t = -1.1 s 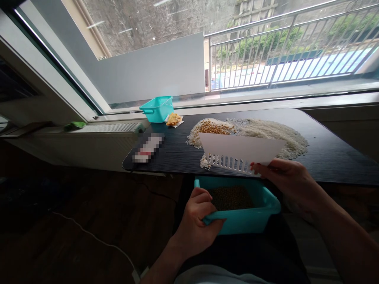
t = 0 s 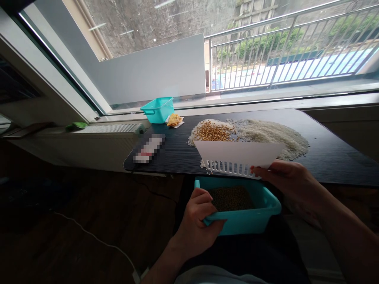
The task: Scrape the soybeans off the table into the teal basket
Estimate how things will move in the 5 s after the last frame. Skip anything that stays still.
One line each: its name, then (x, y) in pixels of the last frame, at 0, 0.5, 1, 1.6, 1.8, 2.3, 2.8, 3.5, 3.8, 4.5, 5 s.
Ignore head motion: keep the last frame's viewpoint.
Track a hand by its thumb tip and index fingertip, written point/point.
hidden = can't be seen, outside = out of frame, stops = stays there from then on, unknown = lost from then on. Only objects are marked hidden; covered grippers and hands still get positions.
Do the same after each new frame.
white slotted plastic scraper: (236, 159) (241, 162) (234, 161) (244, 154) (255, 152) (244, 143) (235, 142) (239, 150) (241, 150) (239, 152) (239, 158)
right hand: (249, 169)/(249, 172) (257, 174)/(253, 175) (248, 176)/(247, 181) (252, 169)/(252, 177) (260, 167)/(261, 175) (252, 159)/(253, 169) (247, 153)/(249, 163) (250, 161)/(253, 169) (251, 162)/(255, 169) (251, 163)/(254, 170) (252, 169)/(255, 175)

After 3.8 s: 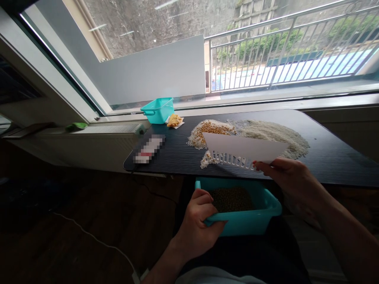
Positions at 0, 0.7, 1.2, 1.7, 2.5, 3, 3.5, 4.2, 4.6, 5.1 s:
white slotted plastic scraper: (242, 151) (240, 152) (240, 159) (229, 155) (210, 154) (232, 148) (222, 148) (225, 151) (230, 144) (227, 157)
teal basket with beans: (237, 207) (237, 207) (238, 207) (237, 206) (211, 200) (223, 205) (204, 199) (200, 199) (205, 199) (209, 200)
left hand: (221, 213)/(213, 226) (221, 213)/(213, 226) (222, 213)/(212, 225) (219, 214)/(214, 226) (197, 203)/(192, 216) (206, 206)/(200, 219) (192, 199)/(184, 214) (188, 199)/(180, 214) (192, 202)/(181, 216) (196, 200)/(189, 214)
right hand: (251, 163)/(255, 170) (252, 164)/(254, 171) (252, 170)/(255, 175) (243, 165)/(242, 167) (225, 162)/(226, 167) (245, 159)/(246, 166) (233, 158)/(238, 167) (236, 161)/(241, 171) (236, 159)/(240, 166) (231, 170)/(236, 178)

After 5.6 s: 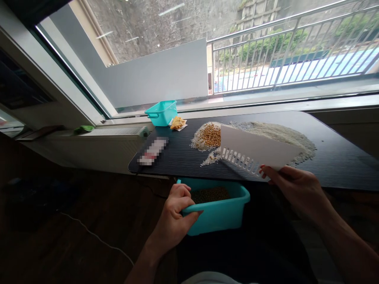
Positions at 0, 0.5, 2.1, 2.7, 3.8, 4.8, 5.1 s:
white slotted plastic scraper: (255, 151) hidden (249, 161) (237, 147) (232, 152) (220, 157) (238, 153)
left hand: (197, 204)/(193, 218) (197, 205)/(194, 218) (206, 206)/(201, 218) stops

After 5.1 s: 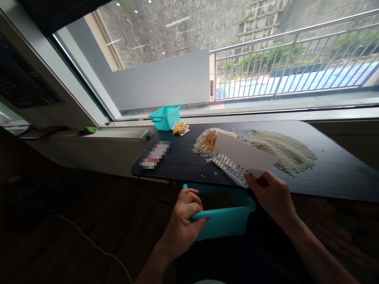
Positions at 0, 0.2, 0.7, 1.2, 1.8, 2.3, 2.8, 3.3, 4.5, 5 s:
white slotted plastic scraper: (239, 160) (251, 158) (275, 154) (292, 147) (281, 143) (263, 141) (256, 147) (245, 146) (246, 149) (267, 151)
teal basket with beans: (218, 211) (219, 212) (220, 213) (220, 214) (222, 214) (222, 213) (223, 213) (222, 211) (240, 217) (244, 219)
left hand: (205, 210)/(203, 222) (206, 210)/(204, 223) (207, 211)/(205, 222) (206, 211)/(204, 221) (208, 212)/(205, 222) (208, 211)/(206, 223) (208, 211)/(207, 222) (207, 208)/(205, 219) (222, 215)/(216, 222) (225, 219)/(220, 228)

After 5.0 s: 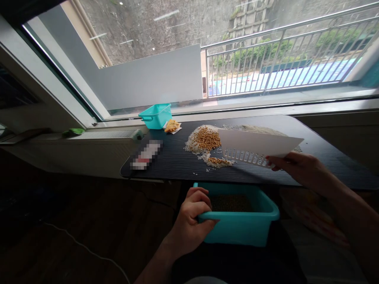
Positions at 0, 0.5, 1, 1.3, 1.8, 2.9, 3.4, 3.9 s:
white slotted plastic scraper: (256, 146) (250, 154) (266, 159) (265, 159) (270, 158) hidden (262, 158) (259, 147)
right hand: (264, 158)/(268, 162) (261, 166)/(264, 171) (276, 172)/(283, 178) (276, 173)/(282, 178) (279, 171)/(287, 180) unknown

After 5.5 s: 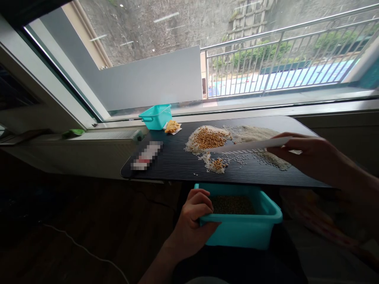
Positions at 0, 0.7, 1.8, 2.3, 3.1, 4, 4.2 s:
white slotted plastic scraper: (250, 148) (269, 165) (259, 154) (252, 151) (258, 154) (256, 154) (253, 159)
teal basket with beans: (237, 215) (237, 216) (237, 216) (239, 217) (237, 215) (226, 212) (227, 213)
left hand: (222, 216)/(211, 224) (219, 217)/(213, 225) (219, 216)/(213, 226) (221, 219)/(215, 228) (220, 216)/(212, 225) (211, 213)/(204, 223) (212, 214)/(205, 224)
right hand: (266, 147)/(264, 151) (285, 173)/(286, 176) (275, 163)/(275, 165) (268, 159)/(267, 161) (275, 164)/(273, 166) (269, 165)/(271, 171) (266, 167)/(270, 175)

